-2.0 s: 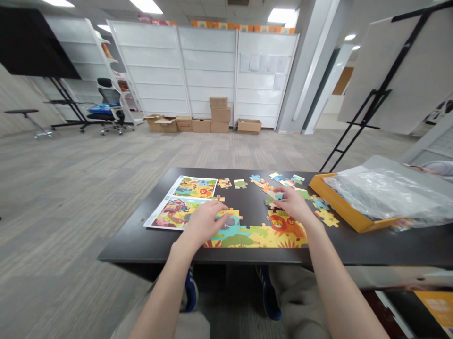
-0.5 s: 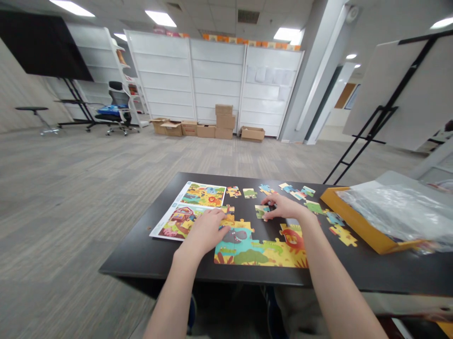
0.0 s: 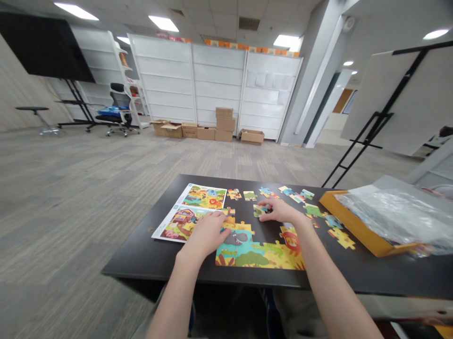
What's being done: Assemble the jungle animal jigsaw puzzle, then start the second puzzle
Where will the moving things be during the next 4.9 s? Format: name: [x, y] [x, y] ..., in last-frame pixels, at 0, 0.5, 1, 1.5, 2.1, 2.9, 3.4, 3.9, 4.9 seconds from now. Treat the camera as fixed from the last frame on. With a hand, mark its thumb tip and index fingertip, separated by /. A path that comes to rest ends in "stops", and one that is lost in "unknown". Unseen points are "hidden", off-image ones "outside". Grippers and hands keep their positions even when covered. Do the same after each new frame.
treetop and sky puzzle piece: [260, 210] [250, 209] [249, 210] [249, 210] [249, 210] [247, 210] [257, 196] [254, 209] [258, 205]
green tree corner puzzle piece: [250, 196] [250, 196] [250, 196] [250, 196] [250, 196] [250, 196] [250, 196] [245, 205] [248, 204]
left hand: [228, 230]/[227, 223] [228, 230]/[227, 223] [228, 229]/[227, 223] [229, 228]/[229, 224] [225, 229]/[225, 221] [225, 229]/[223, 222] [226, 229]/[224, 221] [225, 229]/[223, 221] [253, 220]/[249, 211]
right hand: [260, 219]/[257, 206] [248, 217]/[247, 206] [272, 196]/[267, 197] [250, 194]/[248, 195] [237, 197]/[237, 196] [243, 215]/[247, 211] [257, 203]/[252, 194] [255, 214]/[248, 205] [258, 211]/[253, 205]

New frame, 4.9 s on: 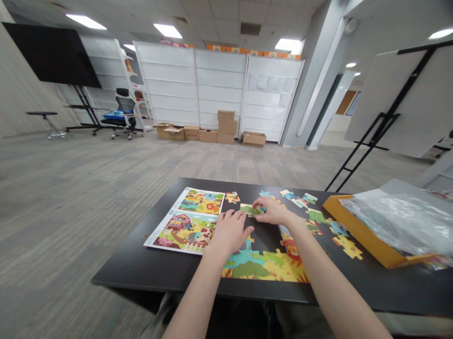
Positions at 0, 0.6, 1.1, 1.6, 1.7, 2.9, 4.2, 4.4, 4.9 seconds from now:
orange puzzle piece: [278, 204] [278, 204] [278, 204] [277, 210] [276, 211] [272, 225] [282, 220] stops
blue elephant puzzle piece: [265, 194] [265, 194] [265, 194] [265, 194] [265, 194] [265, 194] [275, 200] [275, 203] [275, 214]
left hand: [252, 227]/[249, 217] [251, 226]/[249, 218] [251, 226]/[249, 218] [251, 227]/[248, 218] [251, 227]/[248, 218] [249, 226]/[246, 213] [226, 218]/[227, 213] [226, 219]/[227, 214] [235, 223]/[237, 219]
right hand: [259, 217]/[254, 210] [256, 216]/[253, 212] [287, 196]/[287, 199] [273, 212]/[278, 207] [274, 213]/[277, 207] [274, 229]/[272, 219] [271, 207]/[274, 195] [274, 201]/[274, 196] [280, 209]/[277, 206]

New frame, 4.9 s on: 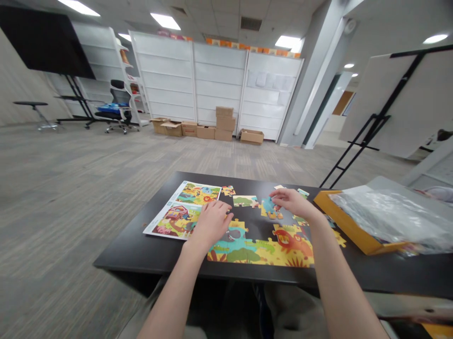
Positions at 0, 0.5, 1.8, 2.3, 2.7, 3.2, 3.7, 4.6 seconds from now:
blue elephant puzzle piece: [268, 206] [263, 221] [250, 220] [250, 220] [253, 224] [259, 227] stops
cream, blue and coral puzzle piece: [293, 196] [293, 196] [293, 196] [293, 196] [292, 198] [288, 200] [269, 200] [261, 196]
left hand: [231, 214]/[232, 211] [241, 225]/[245, 225] [248, 219]/[249, 211] [248, 220]/[250, 213] [251, 224]/[255, 215] [254, 228]/[258, 222] [259, 217]/[257, 209] [242, 216]/[241, 206]
right hand: [272, 202]/[271, 199] [270, 216]/[265, 214] [286, 203]/[283, 205] [289, 203]/[290, 201] [288, 202]/[294, 201] [290, 198]/[292, 190] [274, 203]/[274, 194] [262, 199]/[264, 193]

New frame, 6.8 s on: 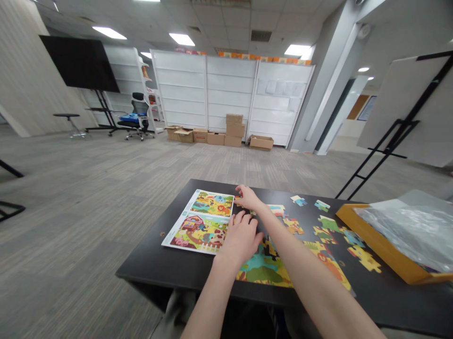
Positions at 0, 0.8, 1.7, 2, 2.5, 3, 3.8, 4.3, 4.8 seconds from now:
treetop and sky puzzle piece: [269, 211] [269, 211] [269, 211] [264, 208] [251, 208] [248, 210] stops
green tree corner puzzle piece: [256, 210] [256, 210] [256, 210] [254, 207] [241, 207] [239, 208] stops
yellow and red patterned puzzle piece: [239, 196] [239, 200] hidden hidden [303, 215] stops
cream, blue and coral puzzle piece: [277, 210] [277, 210] [277, 210] [276, 209] [263, 210] hidden hidden hidden [262, 213]
left hand: [261, 233]/[258, 224] [259, 231]/[256, 223] [226, 221]/[230, 217] [228, 225]/[231, 222] [235, 228]/[236, 223] [236, 228]/[236, 223] [237, 228]/[236, 224] [240, 227]/[238, 218] [243, 228]/[240, 218]
right hand: [235, 202]/[236, 191] [237, 194]/[234, 189] [283, 208]/[282, 206] [272, 212]/[270, 208] [259, 213]/[258, 209] [248, 216]/[247, 210] [243, 215]/[240, 211] [243, 215]/[239, 213] [263, 201]/[257, 202]

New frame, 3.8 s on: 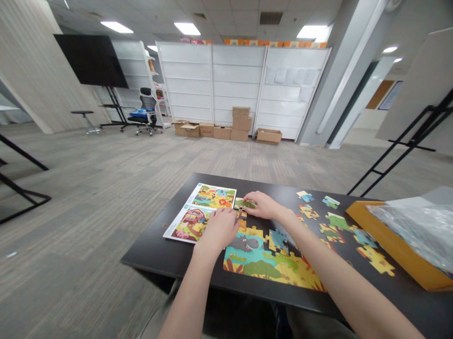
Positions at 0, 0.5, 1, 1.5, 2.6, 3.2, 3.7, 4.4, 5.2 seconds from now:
yellow and red patterned puzzle piece: [309, 212] [309, 212] [309, 212] [309, 212] [309, 212] [310, 212] [312, 212] [288, 210] [274, 218]
blue elephant puzzle piece: [277, 241] [277, 241] [277, 241] [277, 241] [277, 241] [277, 241] [277, 240] [226, 212] hidden
left hand: [238, 223]/[237, 218] [241, 222]/[240, 212] [244, 223]/[242, 213] [243, 222]/[241, 212] [276, 249]/[279, 237] [268, 232]/[271, 222] [278, 252]/[277, 231] [228, 217]/[222, 208] [250, 231]/[251, 224]
right hand: [245, 210]/[243, 205] [245, 210]/[241, 207] [266, 196]/[260, 196] [317, 216]/[312, 217] [307, 217]/[309, 217] [312, 219]/[312, 212] [309, 217]/[311, 213] [288, 213]/[284, 205] [276, 220]/[278, 213]

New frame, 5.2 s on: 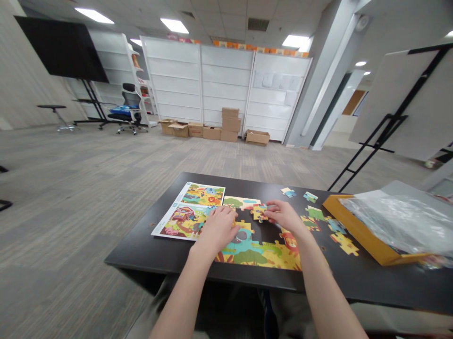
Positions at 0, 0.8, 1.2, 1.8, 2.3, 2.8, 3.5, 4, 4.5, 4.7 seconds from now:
orange puzzle piece: hidden hidden hidden hidden hidden [279, 215] [272, 209] [240, 217] stops
left hand: [237, 225]/[238, 219] [256, 232]/[253, 224] [256, 231]/[252, 223] [257, 232]/[252, 222] [257, 232]/[253, 222] [229, 217]/[232, 211] [226, 218]/[226, 213] [231, 222]/[232, 217] [237, 224]/[238, 219] [237, 223]/[237, 218]
right hand: [262, 214]/[263, 208] [261, 217]/[262, 216] [260, 221]/[262, 222] [258, 221]/[258, 213] [256, 222]/[253, 215] [285, 212]/[284, 206] [274, 214]/[275, 207] [245, 220]/[243, 212] stops

